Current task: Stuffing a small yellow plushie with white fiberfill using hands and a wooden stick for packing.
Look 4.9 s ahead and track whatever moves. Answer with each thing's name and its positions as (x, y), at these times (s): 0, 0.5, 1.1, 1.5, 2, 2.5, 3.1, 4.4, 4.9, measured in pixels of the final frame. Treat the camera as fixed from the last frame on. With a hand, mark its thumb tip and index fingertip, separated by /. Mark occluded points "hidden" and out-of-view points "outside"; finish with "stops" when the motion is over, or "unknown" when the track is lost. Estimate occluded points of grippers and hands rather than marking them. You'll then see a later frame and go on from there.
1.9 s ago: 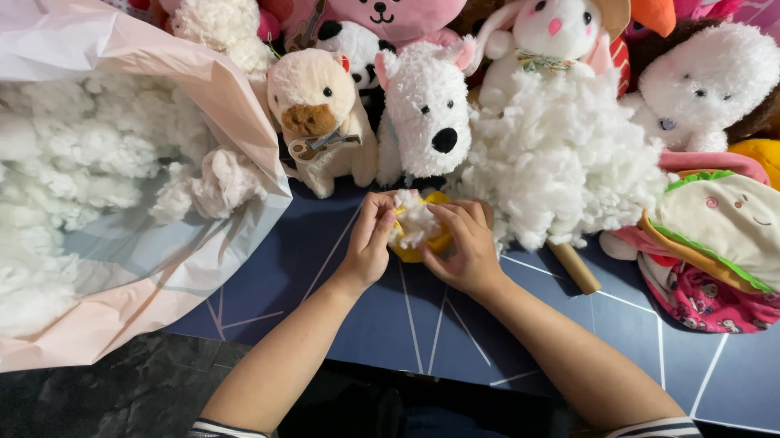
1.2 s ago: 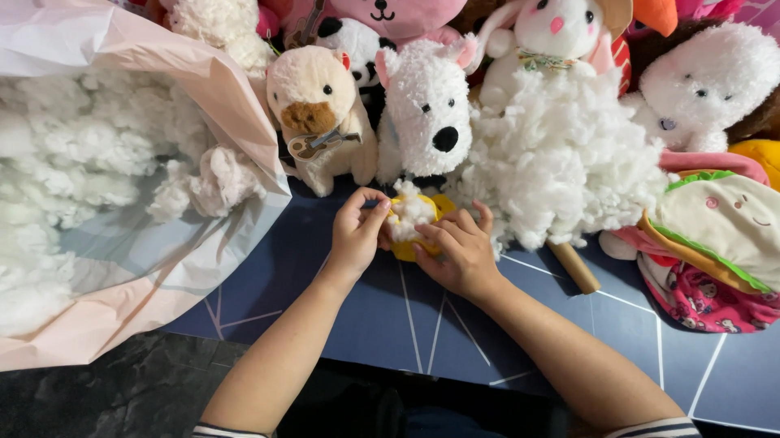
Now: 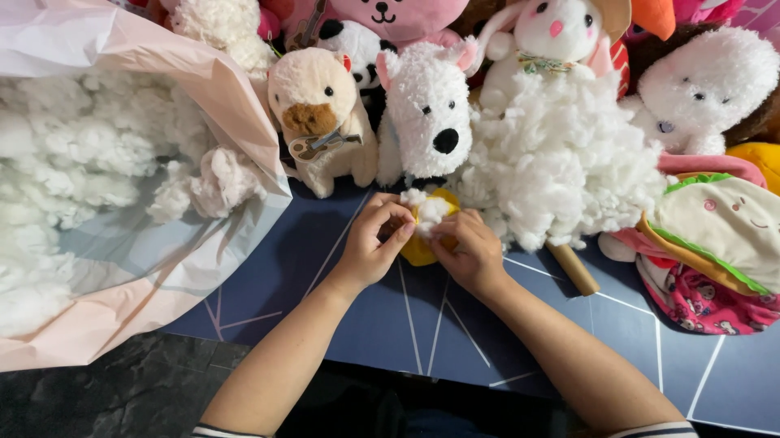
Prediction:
small yellow plushie: (423, 234) (423, 233) (420, 230) (422, 230) (423, 233) (418, 229) (413, 228) (405, 234) (405, 225)
white fiberfill clump: (428, 212) (431, 216) (424, 219) (426, 224) (425, 226) (417, 223) (424, 230) hidden hidden
left hand: (412, 223)/(411, 223) (417, 227)/(418, 228) (410, 223)/(405, 225) (416, 227)/(417, 231) (411, 220)/(408, 224) (401, 214)/(400, 218) (394, 204)/(388, 186) (419, 228)/(424, 205) (390, 200)/(400, 202)
right hand: (428, 234)/(432, 231) (424, 236)/(424, 238) (421, 232)/(422, 228) (409, 243)/(409, 237) (431, 231)/(440, 223) (430, 234)/(426, 232) (432, 232)/(433, 230) (398, 265)/(411, 245) (403, 265)/(411, 263)

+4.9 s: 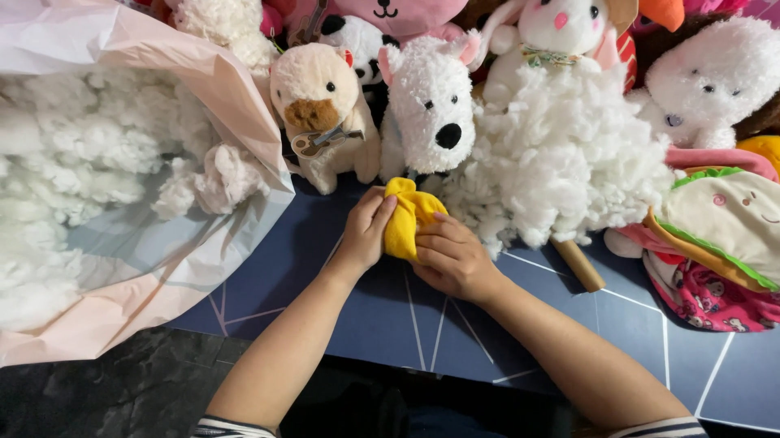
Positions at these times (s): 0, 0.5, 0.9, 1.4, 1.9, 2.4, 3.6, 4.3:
brown wooden stick: (574, 262) (574, 262) (574, 262) (621, 277) (584, 285) (500, 244) (536, 233) (497, 240)
left hand: (393, 195)/(403, 197) (394, 193)/(401, 206) (387, 191)/(390, 209) (380, 188)/(386, 199) (383, 190)/(399, 197) (370, 182)/(368, 191) (388, 203)/(380, 210) (408, 221)/(383, 219)
right hand: (405, 260)/(414, 258) (407, 283)/(419, 254) (576, 274)/(598, 249) (644, 293)/(653, 301) (684, 306)/(639, 303) (561, 242)/(550, 238) (613, 229)/(595, 233) (548, 240)/(542, 242)

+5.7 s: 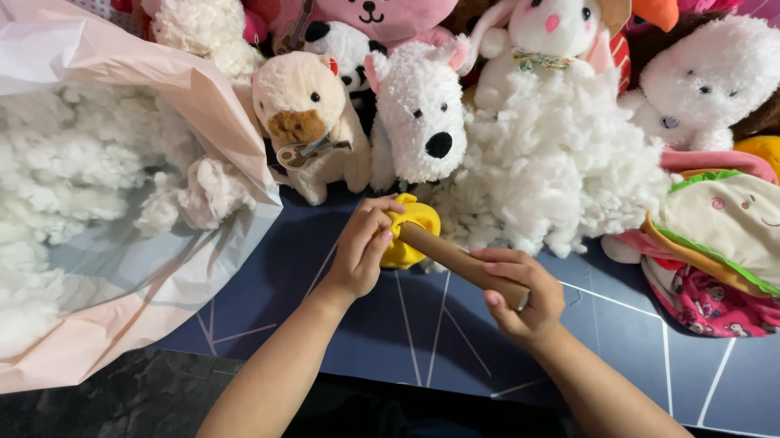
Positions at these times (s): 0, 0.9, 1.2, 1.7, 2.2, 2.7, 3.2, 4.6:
small yellow plushie: (408, 231) (412, 228) (407, 226) (402, 223) (406, 218) (407, 219) (402, 220) (399, 211)
brown wooden stick: (463, 264) (452, 270) (468, 254) (477, 258) (450, 275) (455, 277) (447, 272) (468, 266)
left hand: (387, 229)/(385, 241) (401, 234)/(400, 246) (385, 222)/(383, 232) (376, 201)/(361, 211) (401, 229)/(381, 245) (397, 228)/(382, 252) (392, 241)/(378, 267) (386, 218)/(375, 238)
right hand: (484, 292)/(484, 267) (446, 290)/(449, 271) (483, 269)/(483, 256) (509, 266)/(503, 260) (457, 296)/(460, 278) (461, 297)/(462, 278) (449, 291)/(448, 272) (488, 300)/(490, 288)

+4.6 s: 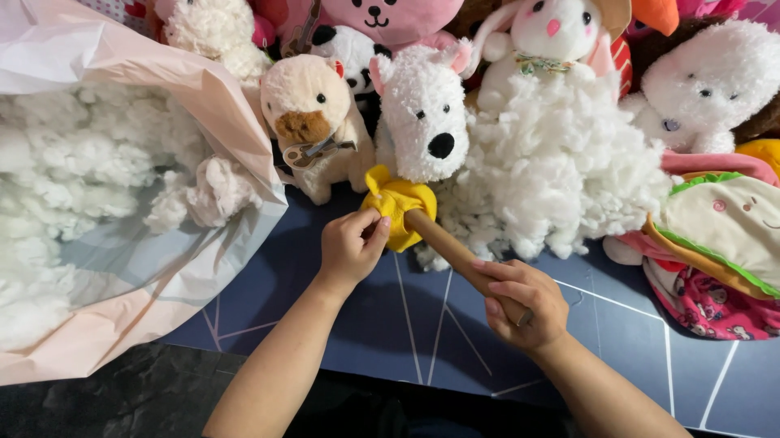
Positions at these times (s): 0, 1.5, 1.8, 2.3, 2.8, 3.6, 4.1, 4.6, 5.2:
brown wooden stick: (467, 264) (407, 281) (405, 282) (409, 291) stops
white fiberfill clump: hidden hidden hidden hidden (459, 241) (447, 254) (451, 247) (445, 258) (445, 253)
left hand: (387, 217)/(377, 237) (378, 211)/(357, 228) (378, 206)/(369, 230) (391, 214)/(376, 240) stops
right hand: (486, 297)/(488, 286) (430, 315)/(421, 306) (421, 302)/(416, 291) (442, 266)/(438, 261) (487, 244)/(473, 220) (442, 279)/(459, 279) (453, 272)/(457, 261) (448, 302)/(465, 301) (452, 269)/(461, 257)

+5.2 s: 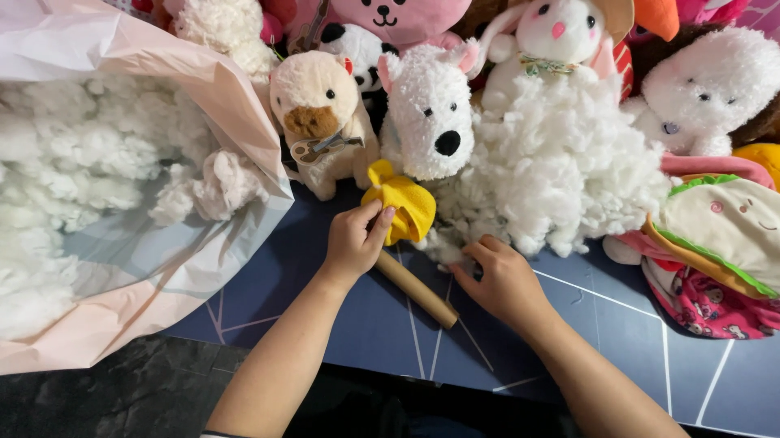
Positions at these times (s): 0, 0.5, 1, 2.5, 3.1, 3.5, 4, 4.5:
small yellow plushie: (402, 206) (401, 204) (402, 205) (395, 204) (401, 207) (406, 211) (409, 205) (424, 215)
brown wooden stick: (413, 287) (413, 287) (413, 287) (450, 305) (630, 301) stops
white fiberfill clump: (448, 249) (450, 259) (458, 251) (457, 267) (457, 267) (457, 267) (467, 248) (448, 271)
left hand: (393, 207)/(380, 233) (386, 205)/(380, 229) (383, 205)/(379, 228) (372, 202)/(356, 219) (385, 208)/(370, 227) (396, 218)/(382, 232) (397, 214)/(387, 227) (426, 234)/(403, 246)
right hand: (456, 265)/(464, 254) (444, 271)/(452, 245) (463, 258)/(459, 242) (493, 331)/(495, 315) (655, 336)/(687, 302) (474, 304)/(471, 262) (452, 252)/(462, 254) (432, 294)/(448, 271)

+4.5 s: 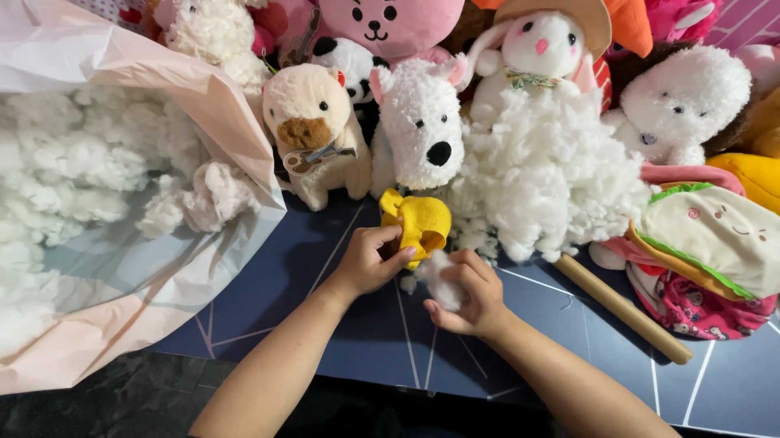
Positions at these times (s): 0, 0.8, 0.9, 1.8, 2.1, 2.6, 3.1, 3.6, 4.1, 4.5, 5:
small yellow plushie: (417, 225) (416, 229) (418, 232) (404, 225) (404, 228) (407, 232) (405, 237) (411, 236) (412, 239) (409, 236) (413, 230)
white fiberfill clump: (441, 281) (422, 254) (423, 255) (420, 245) (411, 251) (427, 254) (420, 252) (415, 237) (414, 243) (412, 247) (430, 221)
left hand: (419, 244)/(396, 256) (409, 247)/(392, 261) (408, 244)/(391, 259) (390, 224)/(382, 210) (384, 211)/(376, 180) (403, 226)/(389, 180) (404, 211)/(399, 197) (413, 200)/(412, 217) (409, 203)/(409, 225) (407, 200)/(409, 223) (406, 202)/(413, 215)
right hand: (426, 304)/(441, 280) (426, 257)/(440, 268) (427, 253)/(443, 267) (409, 270)/(414, 246) (396, 306)/(399, 269) (430, 251)/(443, 260) (423, 260)/(423, 262) (426, 249)/(413, 237) (427, 257)/(419, 257) (412, 274)/(411, 265) (419, 258)/(423, 242)

